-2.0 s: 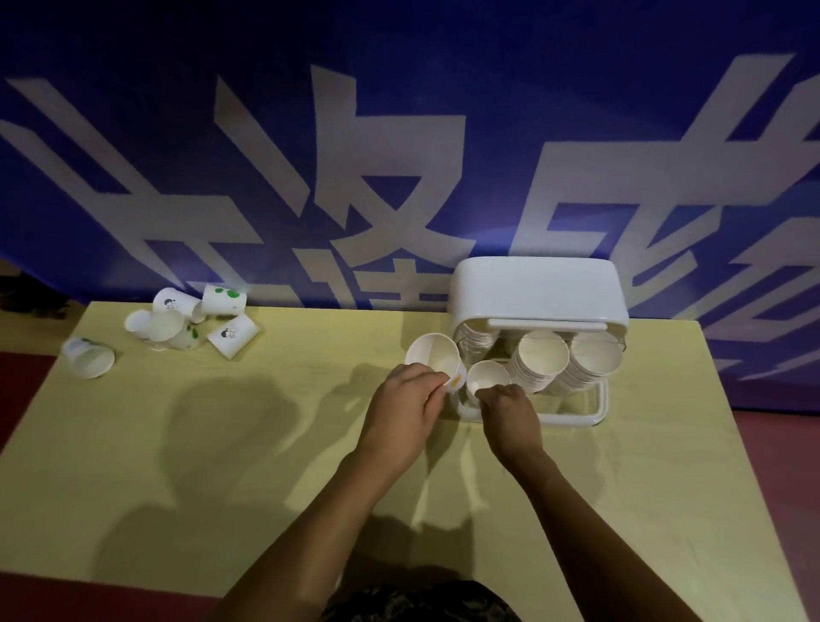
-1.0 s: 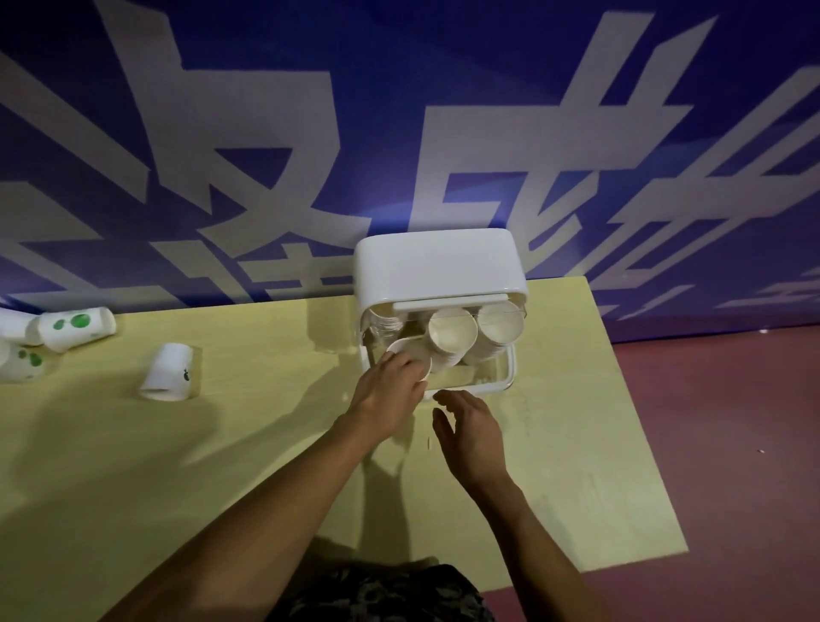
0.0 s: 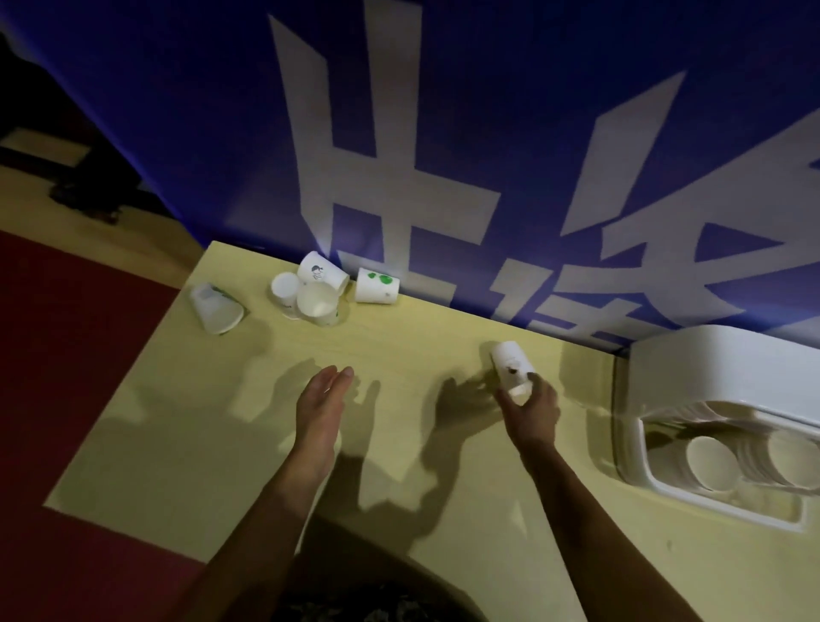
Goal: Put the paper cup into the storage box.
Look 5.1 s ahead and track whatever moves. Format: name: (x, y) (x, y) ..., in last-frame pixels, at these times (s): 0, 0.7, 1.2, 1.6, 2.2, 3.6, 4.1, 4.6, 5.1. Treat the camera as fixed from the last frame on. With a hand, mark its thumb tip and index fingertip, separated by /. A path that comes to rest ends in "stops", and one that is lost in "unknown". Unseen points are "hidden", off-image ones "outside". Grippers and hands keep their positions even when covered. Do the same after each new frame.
paper cup with cartoon print: (512, 368) (428, 324) (414, 318) (465, 377) outside hidden hidden hidden hidden
paper cup with green print: (319, 303) (319, 303) (335, 323) (385, 351) (561, 419) (711, 463) stops
left hand: (351, 372)/(340, 368) (313, 310)/(308, 324) (324, 327)/(317, 325) (367, 361)/(370, 354) (552, 434)/(556, 432) (719, 453)/(724, 451) (638, 433)/(622, 422) (401, 397)/(403, 391) (226, 341)/(232, 336)
right hand: (495, 390)/(525, 379) (436, 355)/(465, 349) (431, 350)/(452, 345) (480, 393)/(502, 393) (725, 506)/(780, 506) (754, 536)/(759, 506) (716, 501)/(717, 479) (525, 431)/(529, 411) (404, 350)/(398, 350)

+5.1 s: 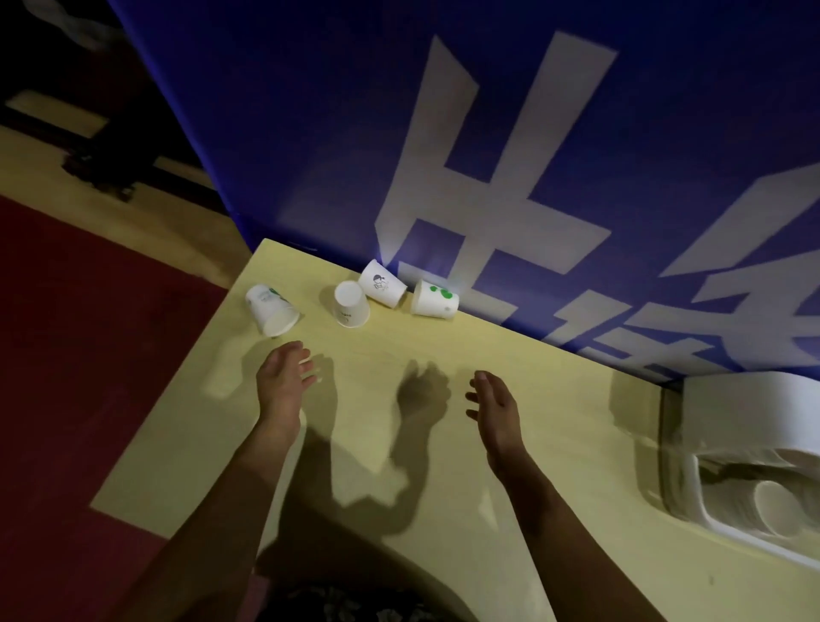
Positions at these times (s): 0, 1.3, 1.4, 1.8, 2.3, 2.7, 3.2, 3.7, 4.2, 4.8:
paper cup with green print: (272, 310) (321, 357) (341, 362) (444, 375) (635, 463) (740, 497) (764, 492) (814, 509) (779, 509) (773, 506)
paper cup with green print: (434, 300) (441, 347) (453, 356) (556, 420) (727, 482) outside (779, 501) hidden hidden hidden
left hand: (300, 352)/(303, 347) (326, 345)/(311, 342) (345, 353)/(334, 347) (453, 375)/(432, 365) (659, 470)/(615, 454) (769, 503)/(720, 478) (794, 491)/(745, 462) outside (801, 544)/(792, 497) (599, 432)/(566, 417)
right hand: (482, 375)/(472, 373) (427, 355)/(464, 327) (440, 362)/(479, 334) (539, 419)/(584, 408) (744, 518)/(751, 527) outside (792, 533)/(774, 531) (816, 566)/outside outside/(815, 560) (665, 487)/(655, 472)

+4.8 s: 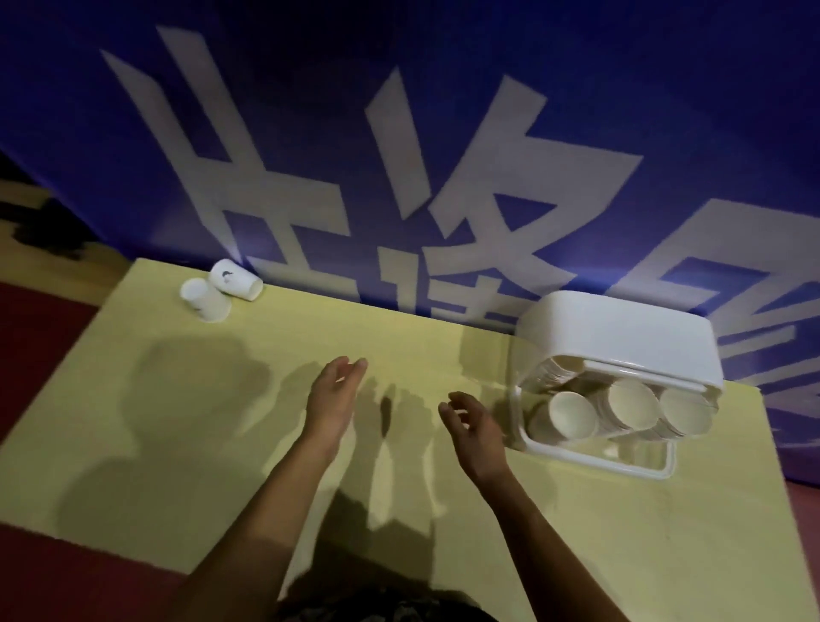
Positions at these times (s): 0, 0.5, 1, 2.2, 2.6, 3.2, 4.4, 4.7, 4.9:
white paper cup with dark print: (205, 299) (205, 299) (205, 300) (234, 324) (309, 348) (460, 394) (585, 415) (576, 413) (568, 408)
paper cup with cartoon print: (236, 280) (236, 280) (236, 280) (270, 327) (352, 372) (563, 431) hidden hidden hidden
left hand: (363, 361)/(353, 358) (185, 316)/(182, 326) (187, 288)/(171, 286) (227, 313)/(230, 304) (303, 341)/(305, 339) (465, 407)/(444, 394) (591, 438)/(603, 384) (589, 419)/(564, 390) (586, 425)/(566, 413)
right hand: (442, 405)/(448, 397) (300, 323)/(312, 322) (242, 275)/(259, 272) (250, 328)/(276, 313) (369, 364)/(360, 375) (587, 442)/(577, 456) (642, 476)/(634, 462) (643, 456)/(642, 449) (641, 418)/(626, 410)

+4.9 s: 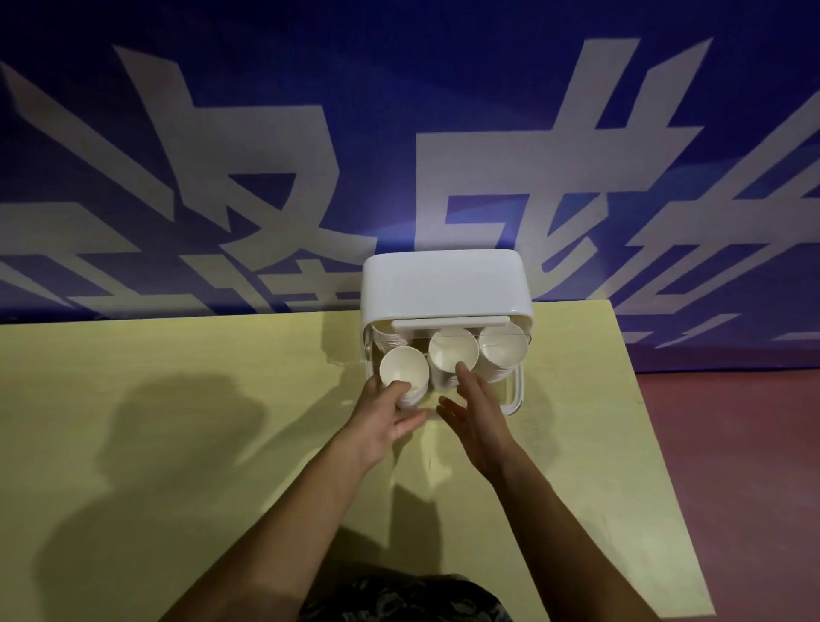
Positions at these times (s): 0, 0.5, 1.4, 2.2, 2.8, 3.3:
clear storage box lid with white handle: (450, 324) (450, 324) (444, 323) (446, 362) (444, 364) (444, 371)
left hand: (412, 385)/(403, 377) (397, 374)/(393, 354) (407, 337)/(405, 305) (399, 394)/(402, 380) (403, 410)/(404, 395) (396, 430)/(398, 409)
right hand: (455, 365)/(454, 360) (445, 362)/(447, 359) (484, 335)/(487, 308) (474, 402)/(479, 386) (460, 406)/(465, 390) (462, 445)/(466, 415)

